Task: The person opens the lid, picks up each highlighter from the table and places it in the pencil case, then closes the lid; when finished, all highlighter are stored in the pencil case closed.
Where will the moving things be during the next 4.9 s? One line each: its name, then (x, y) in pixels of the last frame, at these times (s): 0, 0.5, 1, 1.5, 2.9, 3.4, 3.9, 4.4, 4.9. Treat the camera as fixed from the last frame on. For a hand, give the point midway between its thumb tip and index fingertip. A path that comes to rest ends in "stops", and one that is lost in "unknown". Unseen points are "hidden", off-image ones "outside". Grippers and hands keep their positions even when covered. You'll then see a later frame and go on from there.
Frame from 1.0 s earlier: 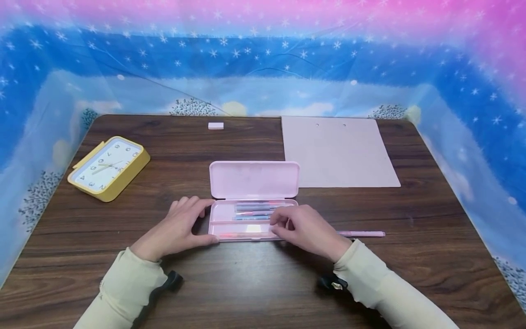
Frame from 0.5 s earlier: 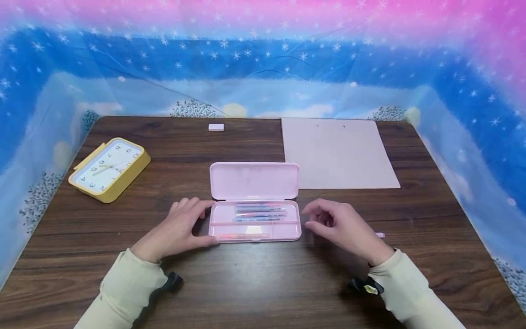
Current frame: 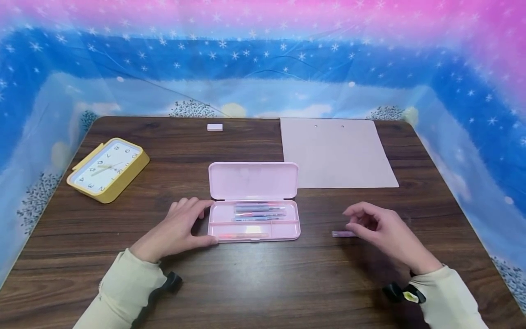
pink highlighter: (355, 234) (355, 234) (358, 235) (357, 234) (316, 211) (277, 216) (246, 224) (242, 231) (243, 231)
right hand: (337, 218) (370, 224) (368, 228) (365, 230) (332, 214) (294, 214) (264, 222) (259, 224) (263, 216)

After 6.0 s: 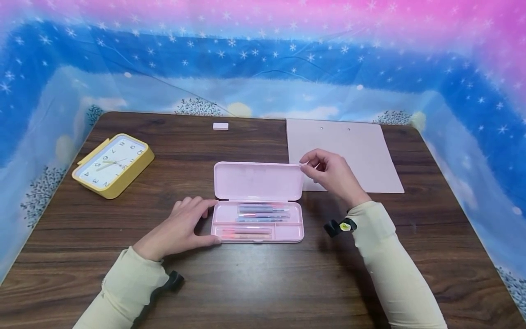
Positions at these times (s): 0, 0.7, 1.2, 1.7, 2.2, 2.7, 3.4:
pink pencil case: (258, 206) (258, 207) (257, 214) (259, 215) (259, 219) stops
left hand: (219, 218) (218, 218) (210, 202) (212, 189) (212, 210) (219, 228) (219, 227)
right hand: (294, 167) (296, 171) (299, 185) (301, 189) (300, 207) (296, 221) (295, 222)

